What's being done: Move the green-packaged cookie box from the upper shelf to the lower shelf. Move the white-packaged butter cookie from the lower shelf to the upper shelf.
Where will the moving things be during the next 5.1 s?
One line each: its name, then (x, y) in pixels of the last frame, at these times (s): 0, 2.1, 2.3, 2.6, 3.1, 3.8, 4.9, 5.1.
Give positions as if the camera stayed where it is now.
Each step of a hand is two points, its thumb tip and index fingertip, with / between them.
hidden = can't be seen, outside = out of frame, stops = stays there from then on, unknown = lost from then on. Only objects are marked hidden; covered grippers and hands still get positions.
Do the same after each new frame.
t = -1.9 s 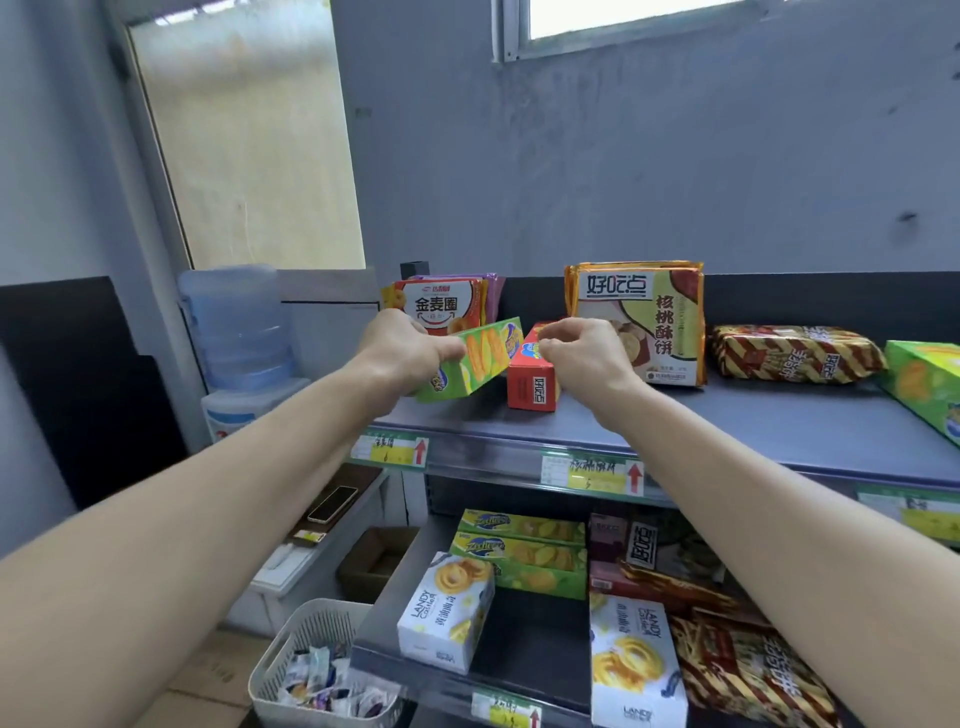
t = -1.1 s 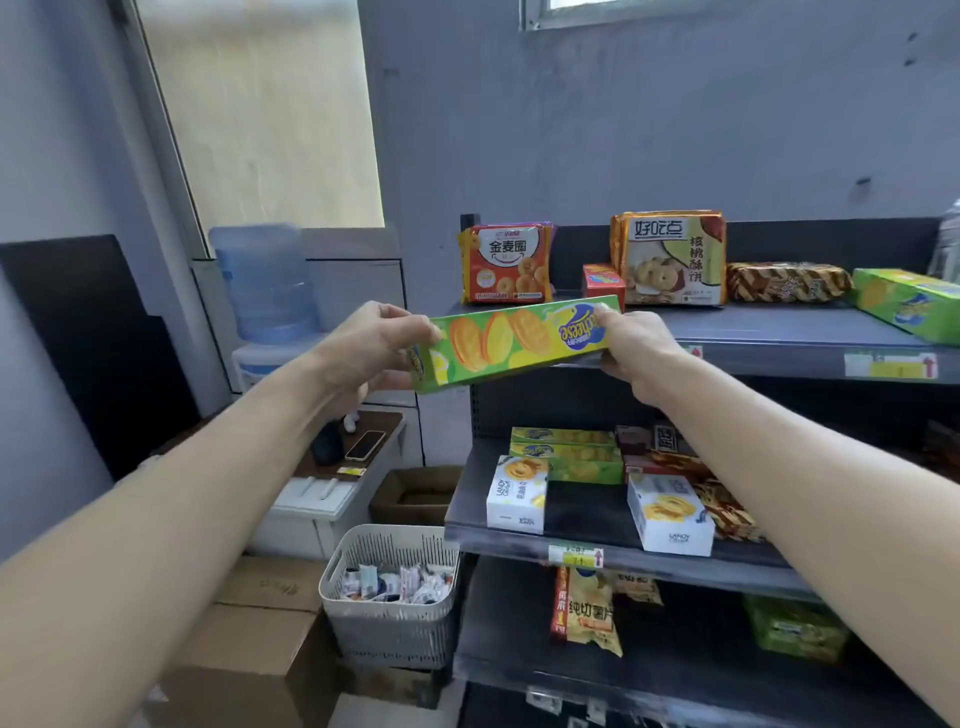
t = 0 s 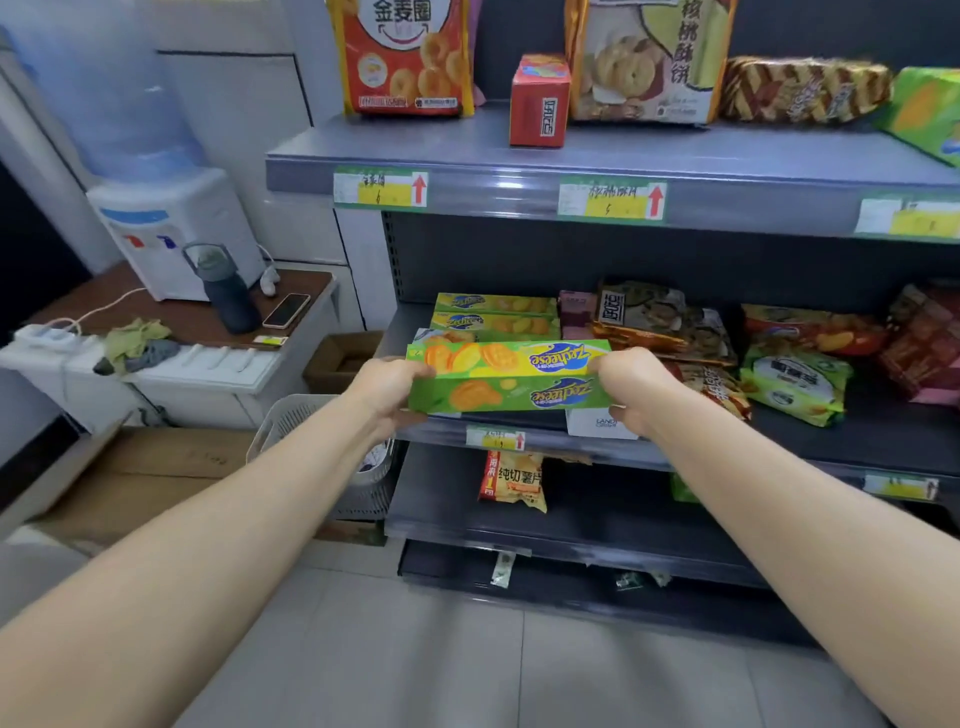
green cookie box: (507, 375) (499, 295) stops
white butter cookie box: (434, 370) (434, 370) (433, 370) (435, 372) (434, 363) (463, 377) outside outside

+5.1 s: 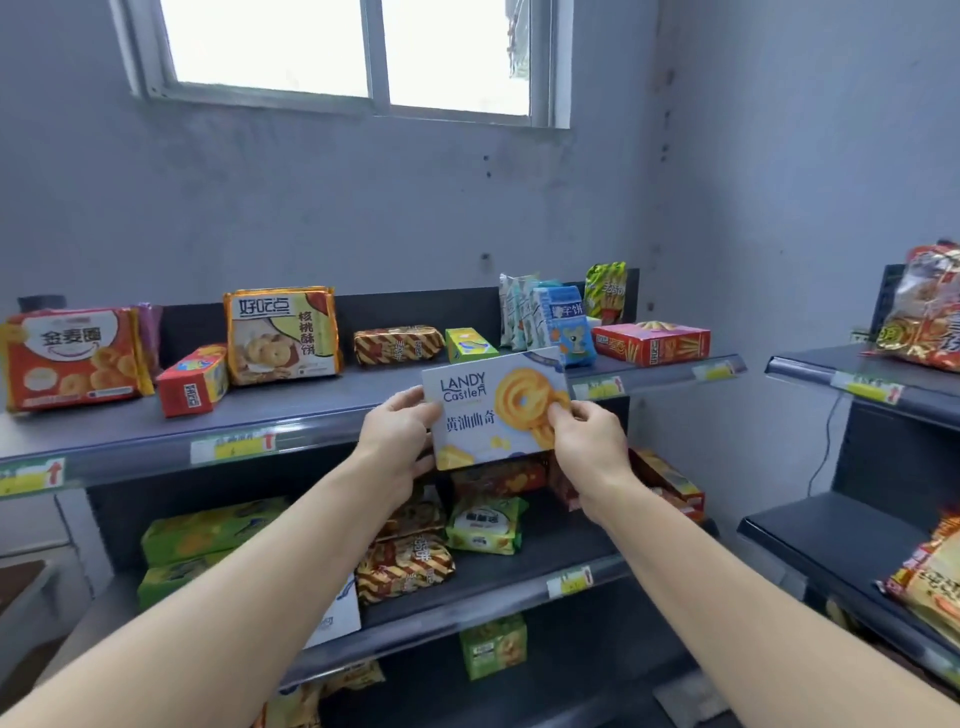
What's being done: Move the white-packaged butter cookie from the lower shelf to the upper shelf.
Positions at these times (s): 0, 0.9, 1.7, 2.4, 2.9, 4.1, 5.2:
white butter cookie box: (497, 407) (479, 302) (412, 283) (396, 304) (395, 310) (400, 329) (395, 332)
brown striped finger biscuit bag: (398, 345) (398, 345) (398, 345) (398, 345) (398, 345) (398, 345) (402, 389)
left hand: (436, 404)/(438, 387) (435, 301)/(433, 287) (382, 279)/(374, 266) (365, 317)/(365, 303) (369, 315)/(356, 301) (367, 332)/(369, 332) (383, 341)/(368, 350)
right hand: (556, 397)/(544, 408) (521, 294)/(513, 308) (450, 278)/(444, 288) (421, 311)/(423, 308) (417, 315)/(418, 316) (427, 329)/(435, 336) (430, 326)/(433, 331)

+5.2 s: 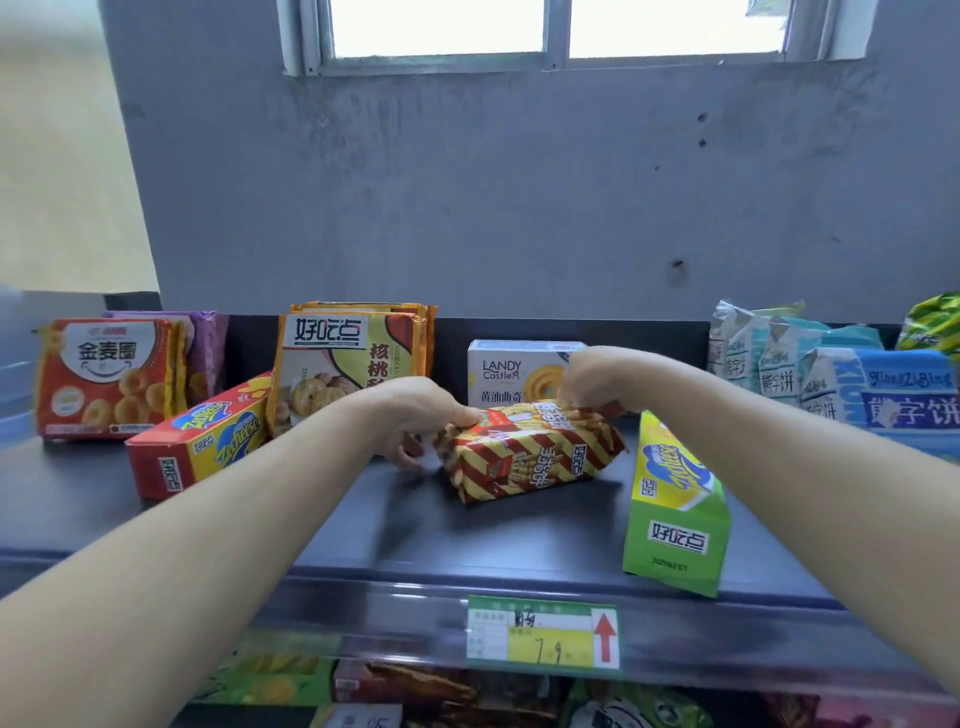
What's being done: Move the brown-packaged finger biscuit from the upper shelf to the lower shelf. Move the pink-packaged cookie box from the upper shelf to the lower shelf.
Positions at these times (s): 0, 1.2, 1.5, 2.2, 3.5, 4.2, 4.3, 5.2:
brown striped finger biscuit bag: (528, 447) (488, 346) (584, 297) outside outside outside outside outside
left hand: (486, 413)/(464, 419) (469, 384)/(475, 346) (559, 351)/(563, 291) outside outside outside outside outside
right hand: (575, 391)/(578, 406) (534, 371)/(520, 366) (629, 347)/(634, 317) outside outside outside outside outside

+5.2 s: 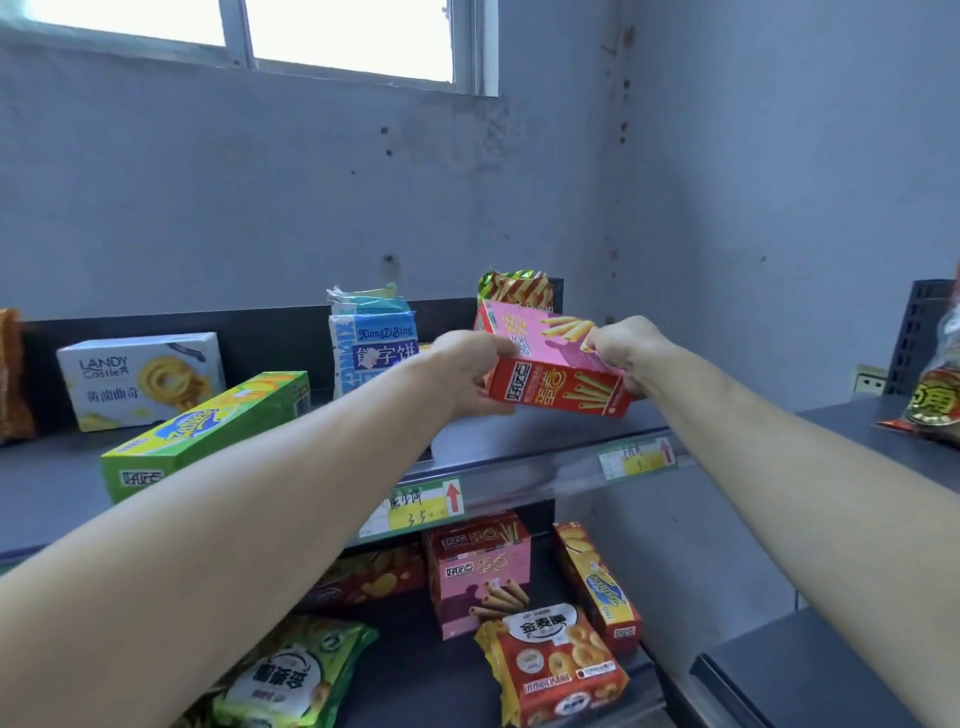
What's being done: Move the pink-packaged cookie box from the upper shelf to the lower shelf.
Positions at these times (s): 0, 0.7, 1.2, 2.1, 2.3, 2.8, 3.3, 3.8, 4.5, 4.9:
pink egg roll cookie box: (552, 359) (478, 373) (411, 396) (559, 580) (540, 590) (503, 578) (501, 581) (493, 578) (480, 582) (496, 574)
orange cereal ring bag: (552, 662) (552, 662) (552, 662) (552, 662) (552, 662) (552, 662) (552, 662) (552, 662) (501, 705) (498, 701)
left hand: (518, 356)/(506, 360) (399, 313)/(395, 287) (335, 364)/(335, 353) (510, 622)/(475, 556) (499, 635)/(465, 578) (477, 592)/(446, 562) (476, 588)/(452, 566) (469, 583)/(454, 566) (454, 591)/(422, 570) (465, 588)/(438, 569)
right hand: (589, 353)/(588, 352) (493, 376)/(499, 353) (449, 401)/(469, 382) (622, 610)/(600, 550) (592, 615)/(576, 567) (532, 584)/(533, 554) (526, 581)/(528, 561) (545, 599)/(532, 572) (513, 651)/(514, 627) (524, 585)/(524, 579)

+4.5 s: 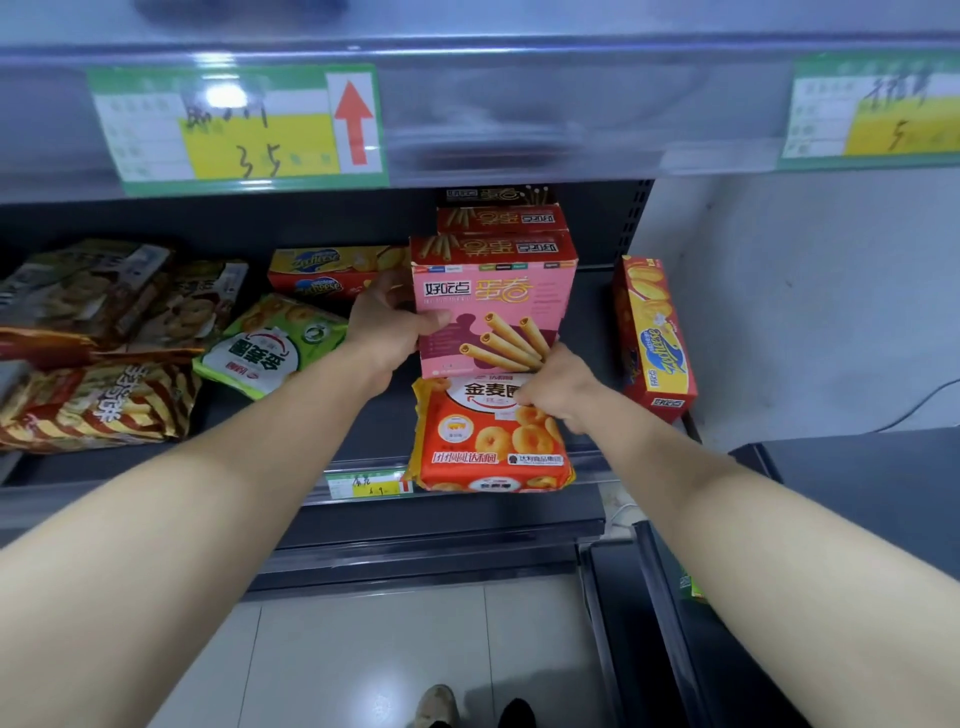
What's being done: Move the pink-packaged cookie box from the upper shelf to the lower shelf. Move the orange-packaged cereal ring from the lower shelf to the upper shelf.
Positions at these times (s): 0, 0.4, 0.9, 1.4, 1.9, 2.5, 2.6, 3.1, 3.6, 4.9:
pink egg roll cookie box: (492, 308) (517, 302) (515, 319) (515, 330) (515, 330) (515, 330) (515, 330) (515, 330) hidden hidden
orange cereal ring bag: (490, 435) (486, 433) (486, 433) (483, 433) (439, 449) (104, 543) outside outside hidden hidden
left hand: (451, 313)/(418, 278) (468, 312)/(441, 280) (464, 320)/(454, 325) (445, 407)/(432, 412) (396, 443)/(389, 436) (20, 542)/(31, 489) outside outside unknown
right hand: (519, 390)/(529, 364) (552, 324)/(556, 316) (554, 332)/(551, 339) (524, 402)/(521, 409) (473, 420)/(479, 424) (155, 494)/(146, 506) (33, 525)/(38, 521) outside unknown

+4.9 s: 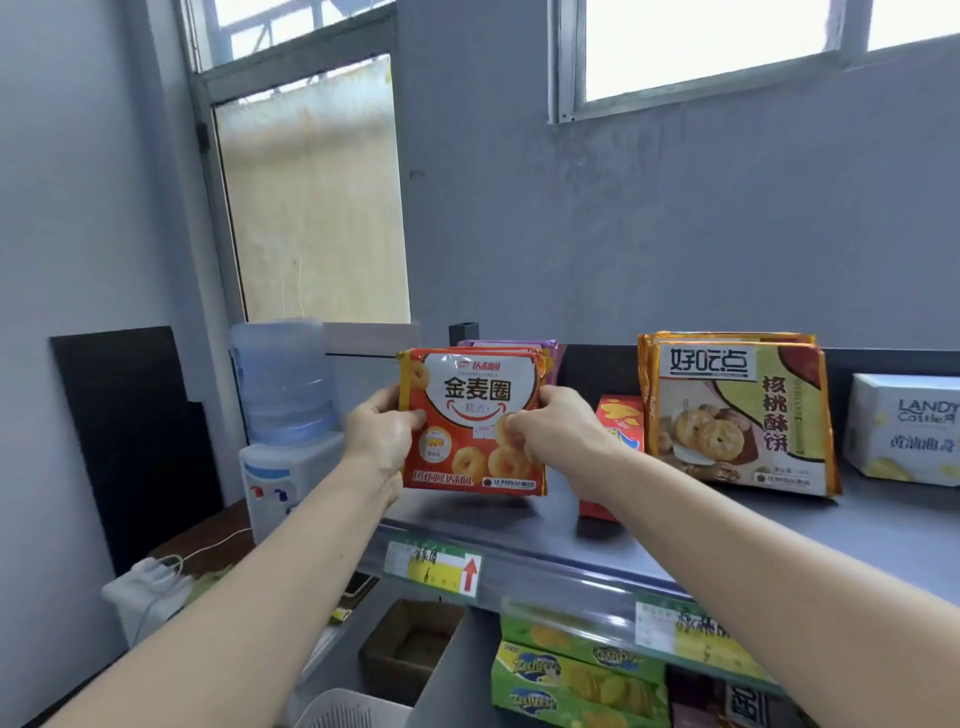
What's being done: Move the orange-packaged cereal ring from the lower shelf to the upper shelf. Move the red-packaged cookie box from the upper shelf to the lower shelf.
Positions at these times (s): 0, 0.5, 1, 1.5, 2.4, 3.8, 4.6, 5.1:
red cookie box: (617, 435) (617, 435) (617, 435) (609, 457) (612, 465) outside outside outside
left hand: (418, 410)/(427, 385) (425, 405)/(429, 379) (436, 404)/(434, 384) (477, 381)/(482, 363) (541, 472)/(554, 453) (427, 699)/(432, 706) outside outside
right hand: (510, 419)/(501, 412) (504, 413)/(496, 401) (505, 419)/(494, 396) (564, 444)/(620, 444) (637, 451)/(642, 476) outside outside outside

